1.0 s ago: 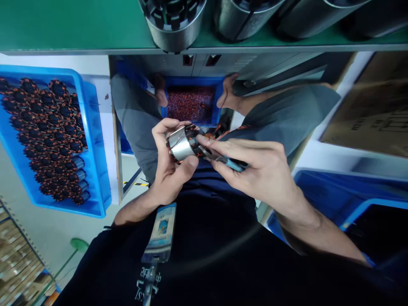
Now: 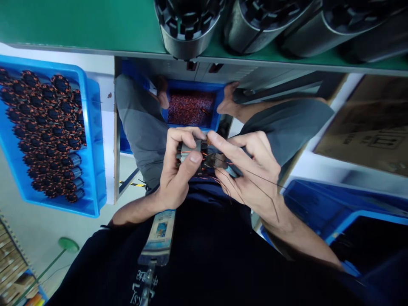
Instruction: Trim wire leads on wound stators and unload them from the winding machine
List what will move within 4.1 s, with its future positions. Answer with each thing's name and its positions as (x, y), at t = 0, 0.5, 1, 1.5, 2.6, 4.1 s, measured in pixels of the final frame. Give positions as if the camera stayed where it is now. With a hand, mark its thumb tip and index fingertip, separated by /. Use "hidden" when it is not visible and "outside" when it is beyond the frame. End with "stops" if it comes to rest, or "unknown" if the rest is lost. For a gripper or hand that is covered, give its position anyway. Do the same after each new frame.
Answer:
copper-wound stator: (196, 158) (194, 158) (191, 159) (188, 144) (191, 149) (145, 186)
light blue wire cutters: (226, 165) (224, 169) (223, 167) (219, 140) (219, 155) (201, 186)
left hand: (193, 157)/(195, 150) (195, 166)/(193, 155) (187, 151)/(187, 153) (188, 130)/(182, 134) (195, 136)/(188, 138) (165, 208)/(135, 165)
right hand: (213, 166)/(208, 132) (212, 168)/(208, 134) (210, 160)/(197, 138) (211, 145)/(202, 121) (207, 158)/(194, 139) (177, 190)/(161, 184)

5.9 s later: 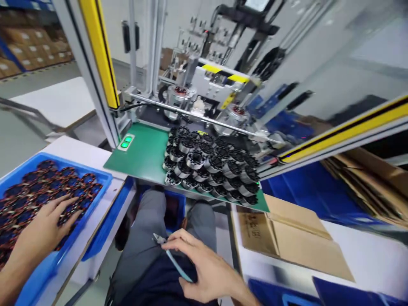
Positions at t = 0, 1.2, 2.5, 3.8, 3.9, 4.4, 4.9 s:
light blue wire cutters: (171, 253) (210, 152) stops
left hand: (74, 217)/(81, 207) (120, 188)/(123, 192) (175, 184)/(169, 175) (186, 176)/(185, 169) (187, 176)/(186, 168) (184, 176)/(176, 164) (176, 185)/(171, 174)
right hand: (179, 282)/(161, 248) (206, 241)/(200, 238) (184, 180)/(184, 165) (196, 164)/(194, 159) (197, 163)/(195, 159) (186, 171)/(190, 169) (184, 176)/(188, 173)

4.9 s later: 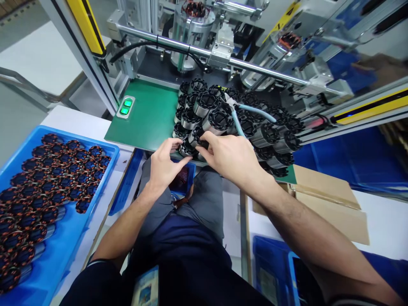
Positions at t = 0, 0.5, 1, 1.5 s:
unwound black and steel stator: (217, 122) (217, 122) (244, 96) (218, 120)
left hand: (189, 157)/(183, 144) (192, 153)/(183, 137) (203, 147)/(194, 128) (203, 147)/(194, 128)
right hand: (200, 146)/(203, 143) (217, 145)/(216, 131) (234, 114)/(237, 107) (217, 133)/(215, 126)

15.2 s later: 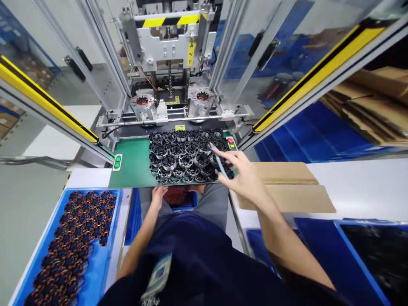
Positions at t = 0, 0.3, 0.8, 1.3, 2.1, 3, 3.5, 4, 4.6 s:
light blue wire cutters: (221, 159) (203, 152) stops
copper-wound stator: (142, 100) (142, 100) (142, 100) (143, 102) (121, 96) (100, 225) (133, 179) (129, 160) (122, 159)
copper-wound stator: (203, 96) (203, 96) (203, 96) (202, 99) hidden (196, 74) (136, 156) (140, 157) (140, 157)
left hand: (164, 180)/(166, 182) (158, 191)/(163, 194) (145, 166)/(145, 144) (149, 115)/(141, 106) (130, 108)/(119, 111) (113, 223)/(110, 235) (140, 185)/(133, 183) (131, 164)/(131, 161) (167, 173)/(164, 163)
right hand: (221, 172)/(214, 150) (199, 159)/(193, 148) (208, 105)/(204, 93) (203, 115)/(201, 101) unknown

